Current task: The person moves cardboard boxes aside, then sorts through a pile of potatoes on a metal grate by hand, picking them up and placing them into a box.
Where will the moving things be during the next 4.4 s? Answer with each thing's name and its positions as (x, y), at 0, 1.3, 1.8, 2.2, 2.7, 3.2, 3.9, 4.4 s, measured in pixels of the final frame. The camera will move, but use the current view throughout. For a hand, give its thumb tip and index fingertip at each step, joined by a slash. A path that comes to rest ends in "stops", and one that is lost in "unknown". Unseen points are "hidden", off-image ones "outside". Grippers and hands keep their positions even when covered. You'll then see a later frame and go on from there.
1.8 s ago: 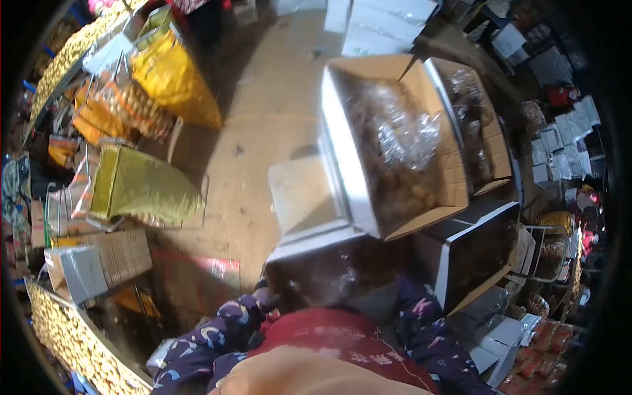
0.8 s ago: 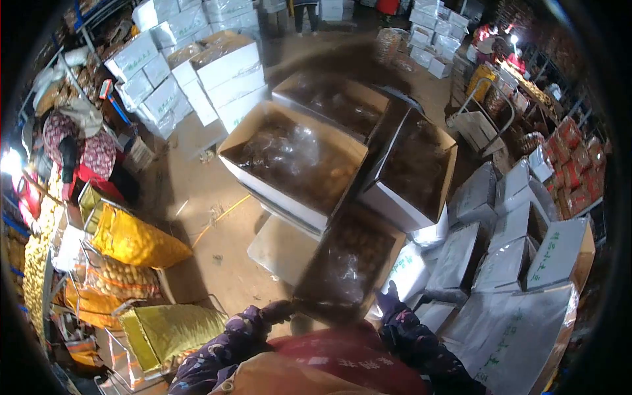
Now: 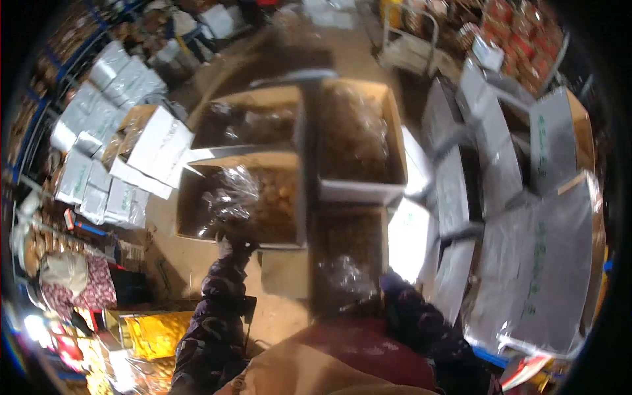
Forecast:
empty white box with green lettering and plastic liner: (411, 242) (411, 242) (406, 247) (407, 237) (411, 252) (415, 261) stops
left hand: (255, 247)/(254, 242) (250, 228)/(242, 221) (225, 229)/(216, 219) (229, 228)/(222, 220) (253, 230)/(249, 222) (259, 224)/(248, 212) (394, 371)/(406, 361) outside
right hand: (368, 275)/(374, 272) (393, 255)/(389, 256) (411, 275)/(415, 275) (414, 267)/(417, 266) (392, 286)/(401, 276) (389, 341)/(395, 339) outside outside

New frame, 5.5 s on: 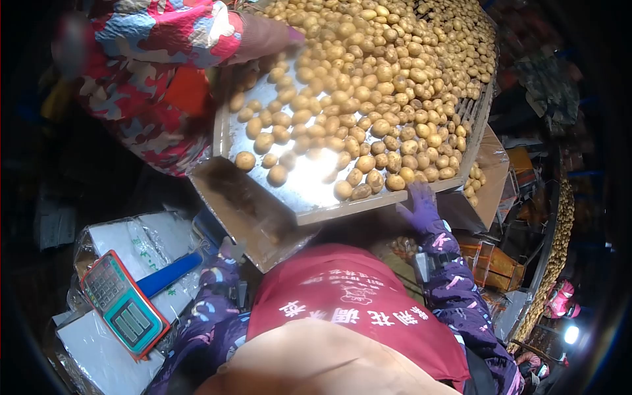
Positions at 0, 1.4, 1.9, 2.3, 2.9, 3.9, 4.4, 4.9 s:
left hand: (243, 238)/(237, 238) (385, 153)/(380, 155) (405, 156)/(402, 149) (412, 147)/(409, 148) (417, 136)/(427, 154) (391, 178)/(381, 166) (438, 156)/(430, 124) (428, 145)/(423, 143)
right hand: (399, 208)/(411, 184) (411, 110)/(413, 98) (421, 148)/(414, 137) (410, 154)/(412, 132) (417, 147)/(413, 140) (429, 149)/(427, 141) (447, 146)/(439, 141) (435, 147)/(425, 128)

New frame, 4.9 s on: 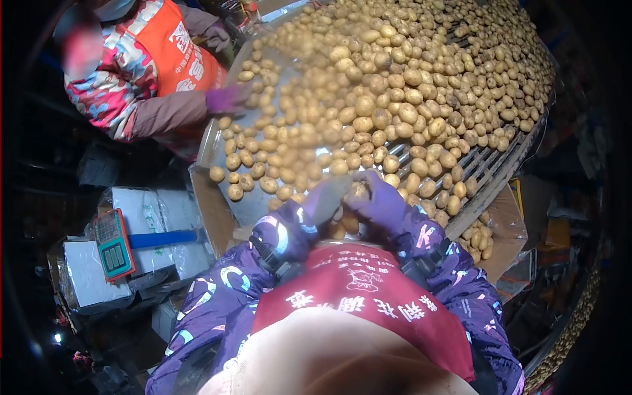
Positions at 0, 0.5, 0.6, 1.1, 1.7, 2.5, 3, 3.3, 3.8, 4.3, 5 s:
oval yellow potato: hidden hidden hidden hidden (362, 200) (373, 227) (381, 211) (381, 219) hidden hidden hidden
left hand: (353, 201)/(360, 197) (352, 210)/(355, 201) (352, 200)/(357, 201) (325, 181)/(327, 175) (320, 229)/(316, 224) (373, 234)/(375, 216) (376, 205)/(371, 214) (376, 229)/(383, 216) (401, 195)/(415, 174) (359, 152)/(360, 149) (419, 121)/(419, 104)
right hand: (346, 207)/(348, 180) (351, 197)/(352, 185) (348, 205)/(350, 192) (409, 165)/(409, 156) (365, 196)/(361, 185) (374, 222)/(361, 217) (372, 217)/(374, 208) (385, 215)/(377, 213) (431, 171)/(427, 153) (451, 162)/(450, 150) (452, 185)/(446, 173)

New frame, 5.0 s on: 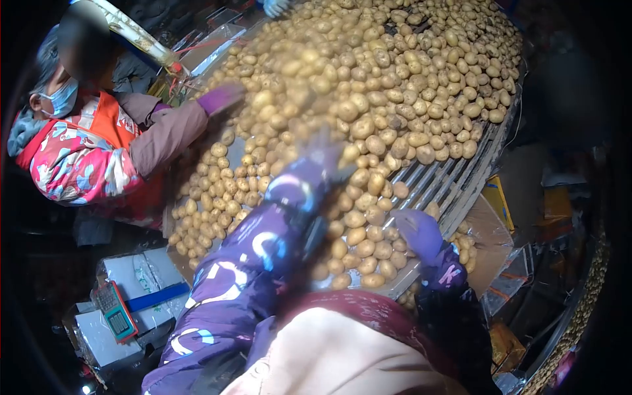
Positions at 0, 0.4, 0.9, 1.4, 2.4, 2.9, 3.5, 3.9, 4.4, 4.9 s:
tiny potato: hidden hidden (332, 203) (328, 227) (362, 234) hidden hidden hidden (367, 294) (387, 302)
large round potato: hidden hidden hidden hidden hidden (335, 133) (344, 235) (351, 247) (355, 272) (382, 281)
left hand: (351, 163)/(347, 142) (323, 228)/(329, 210) (328, 181)/(349, 193) (330, 223)/(340, 209) (324, 169)/(320, 153) (337, 128)/(344, 132) (345, 237)/(349, 233) (351, 248)/(348, 235) (350, 245)/(349, 241) (317, 218)/(316, 225)
right hand: (401, 225)/(393, 212) (392, 125)/(391, 113) (329, 201)/(332, 187) (325, 208)/(329, 200) (346, 233)/(344, 220) (366, 215)/(362, 201) (357, 222)/(346, 222) (341, 258)/(342, 237) (360, 270)/(345, 269) (395, 273)/(368, 281)

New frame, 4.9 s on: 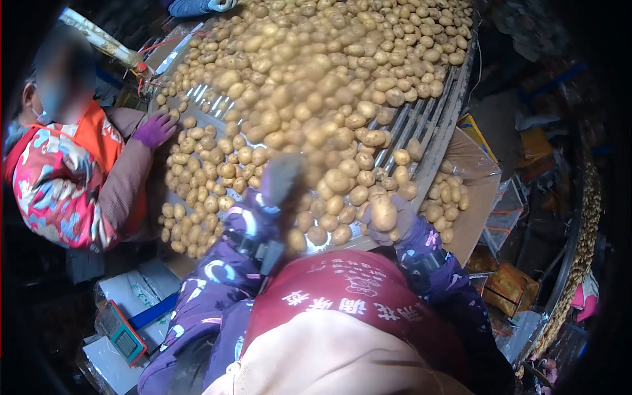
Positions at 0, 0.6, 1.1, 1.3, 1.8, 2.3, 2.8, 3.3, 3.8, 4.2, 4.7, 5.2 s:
tiny potato: (394, 235) (449, 240) (453, 274) (468, 305) (435, 315) hidden hidden hidden hidden hidden hidden hidden
large round potato: (383, 214) (460, 215) (458, 254) (480, 292) hidden hidden hidden hidden hidden hidden hidden hidden
left hand: (302, 169)/(303, 176) (295, 188)/(298, 185) (292, 187)/(294, 182) (292, 186)/(294, 180) (314, 177)/(314, 174) (378, 189)/(380, 184) (308, 283)/(310, 276) (278, 217)/(270, 196) (287, 219)/(290, 199) (281, 217)/(282, 198) (310, 193)/(315, 176) (246, 222)/(240, 207)
right hand: (394, 202)/(369, 218) (466, 211)/(453, 209) (468, 262)/(461, 250) (482, 300)/(477, 292) (436, 315)/(439, 309) (453, 347)/(454, 346) (438, 233)/(439, 221) (346, 238)/(345, 227) (358, 180)/(351, 168) (381, 153)/(375, 130) (342, 156)/(345, 133) (368, 192)/(354, 176)

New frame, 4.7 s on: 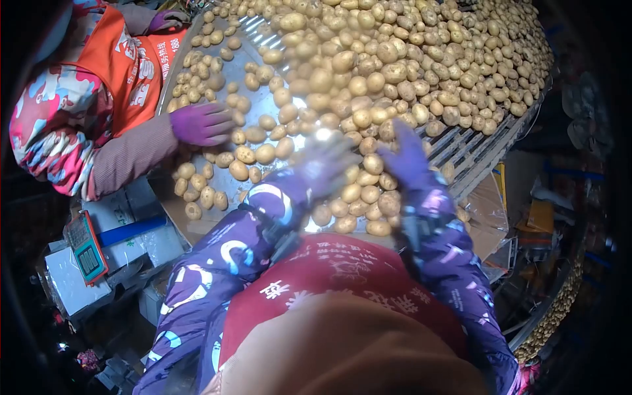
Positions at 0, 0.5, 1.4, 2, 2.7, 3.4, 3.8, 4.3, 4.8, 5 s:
large yellow potato: hidden hidden hidden hidden (286, 166) (286, 210) (318, 205) (298, 194) (306, 187) (317, 191)
left hand: (338, 174)/(350, 159) (256, 176)/(255, 157) (294, 222)/(303, 202) (227, 197)/(223, 180) (261, 171)/(261, 149) (287, 220)/(299, 189) (295, 195)/(327, 205) (307, 200)/(313, 178) (319, 202)/(315, 166) (317, 191)/(327, 172)
right hand: (385, 151)/(396, 129) (393, 196)/(386, 175) (384, 175)/(390, 146) (310, 161)/(309, 127) (318, 212)/(307, 185) (284, 234)/(267, 193) (326, 206)/(318, 195) (394, 169)/(412, 144) (318, 182)/(309, 163) (317, 175)/(311, 164)

